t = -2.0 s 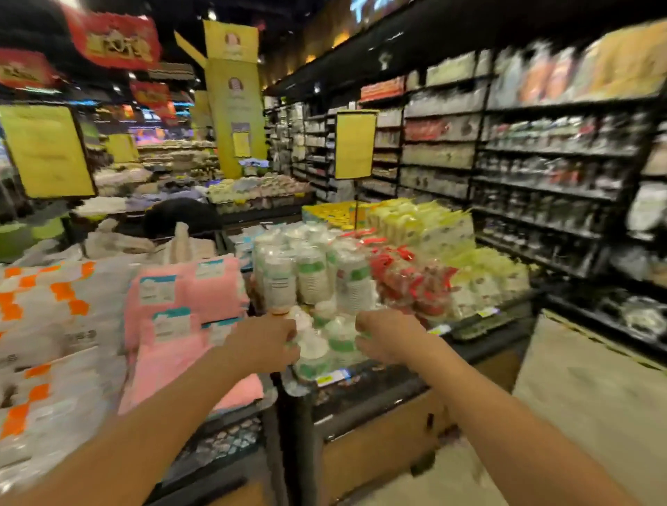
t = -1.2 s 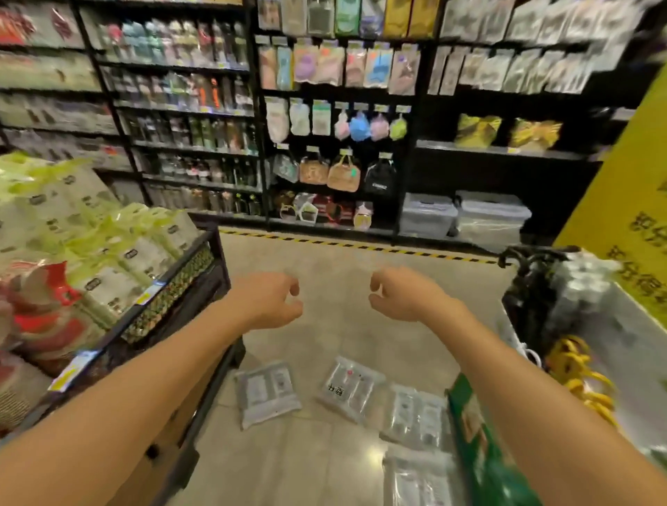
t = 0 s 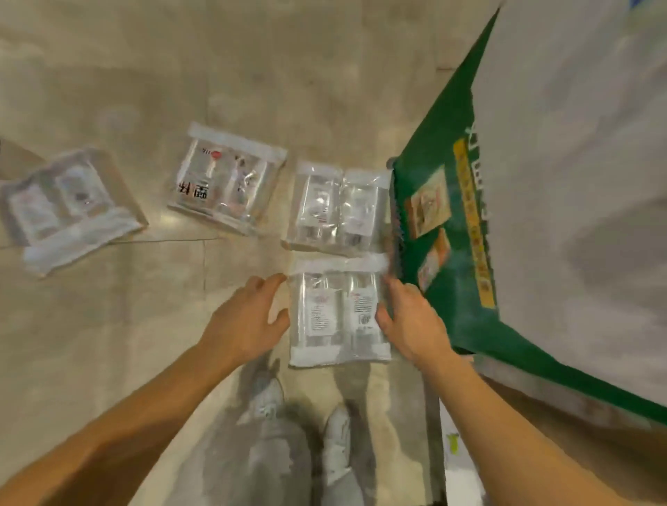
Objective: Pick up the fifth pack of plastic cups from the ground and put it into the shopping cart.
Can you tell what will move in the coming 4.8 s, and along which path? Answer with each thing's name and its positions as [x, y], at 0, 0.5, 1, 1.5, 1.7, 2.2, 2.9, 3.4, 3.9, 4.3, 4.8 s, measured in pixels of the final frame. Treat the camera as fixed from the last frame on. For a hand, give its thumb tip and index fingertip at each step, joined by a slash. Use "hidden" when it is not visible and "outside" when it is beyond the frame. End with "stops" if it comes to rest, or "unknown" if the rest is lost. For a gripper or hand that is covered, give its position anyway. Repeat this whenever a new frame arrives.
clear pack of plastic cups: [340, 310] [338, 309] [282, 256] hidden hidden hidden hidden hidden hidden hidden hidden
left hand: [292, 309]/[285, 274] [318, 312]/[310, 290] [229, 257]/[213, 211] unknown
right hand: [378, 303]/[383, 285] [364, 307]/[370, 287] [322, 238]/[329, 198] unknown

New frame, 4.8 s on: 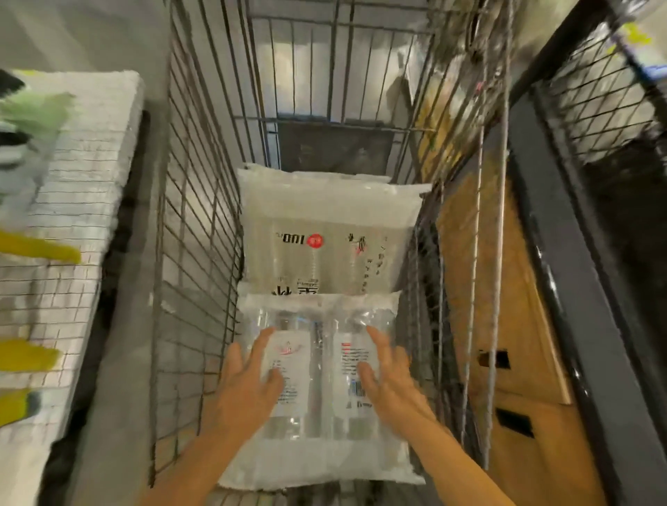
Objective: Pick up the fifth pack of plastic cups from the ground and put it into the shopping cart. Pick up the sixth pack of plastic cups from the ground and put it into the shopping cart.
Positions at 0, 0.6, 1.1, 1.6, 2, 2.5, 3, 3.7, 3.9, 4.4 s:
clear pack of plastic cups: [319, 388] [321, 381] [313, 322] stops
left hand: [277, 367]/[271, 325] [284, 349]/[274, 311] outside/[525, 38] unknown
right hand: [360, 361]/[366, 324] [378, 346]/[387, 311] outside unknown

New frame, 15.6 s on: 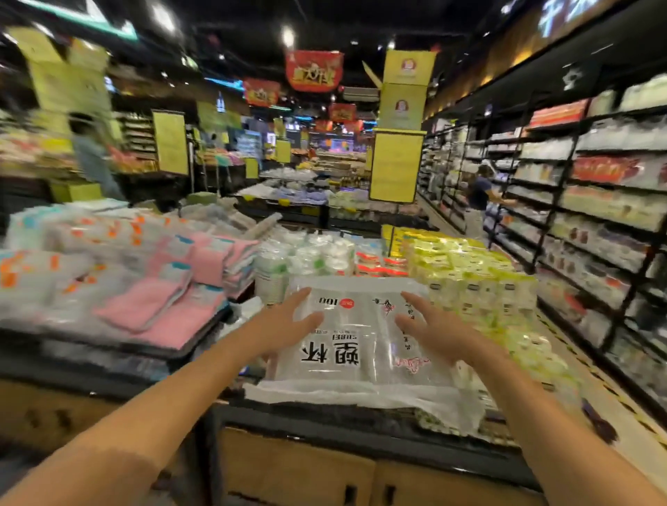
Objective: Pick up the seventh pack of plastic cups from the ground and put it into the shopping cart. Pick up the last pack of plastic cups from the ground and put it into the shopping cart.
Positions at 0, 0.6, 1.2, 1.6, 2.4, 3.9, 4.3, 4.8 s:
clear pack of plastic cups: [360, 344] outside outside outside outside hidden hidden hidden
left hand: [325, 313]/[310, 285] outside outside outside outside unknown
right hand: [395, 318]/[401, 291] outside/[1, 298] outside outside outside outside unknown

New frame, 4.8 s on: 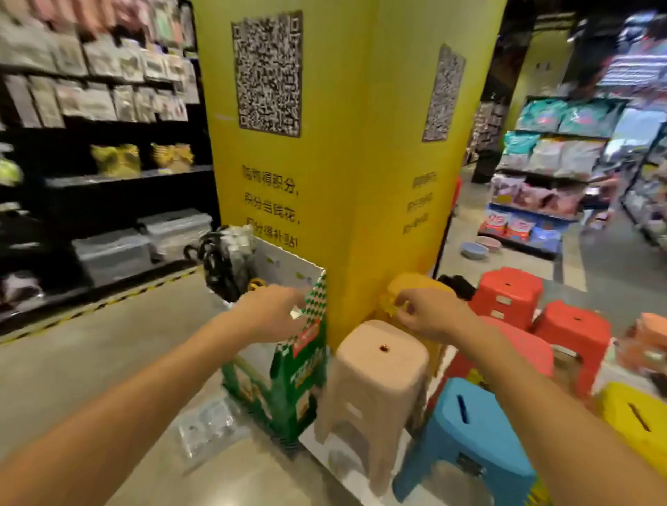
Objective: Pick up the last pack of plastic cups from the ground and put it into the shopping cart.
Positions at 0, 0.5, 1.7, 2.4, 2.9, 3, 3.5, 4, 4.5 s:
clear pack of plastic cups: [208, 429] [208, 429] [208, 429] [202, 430] [177, 406] [157, 386] [32, 281] outside outside
left hand: [305, 316]/[304, 309] [178, 282]/[169, 266] [141, 345]/[135, 337] [182, 428]/[173, 422] [156, 406]/[145, 397] [134, 384]/[122, 376] outside outside outside
right hand: [389, 308]/[392, 302] [240, 259]/[239, 255] [188, 330]/[189, 329] [212, 412]/[211, 399] [188, 384]/[187, 371] [170, 364]/[168, 351] [56, 256]/[49, 245] outside outside

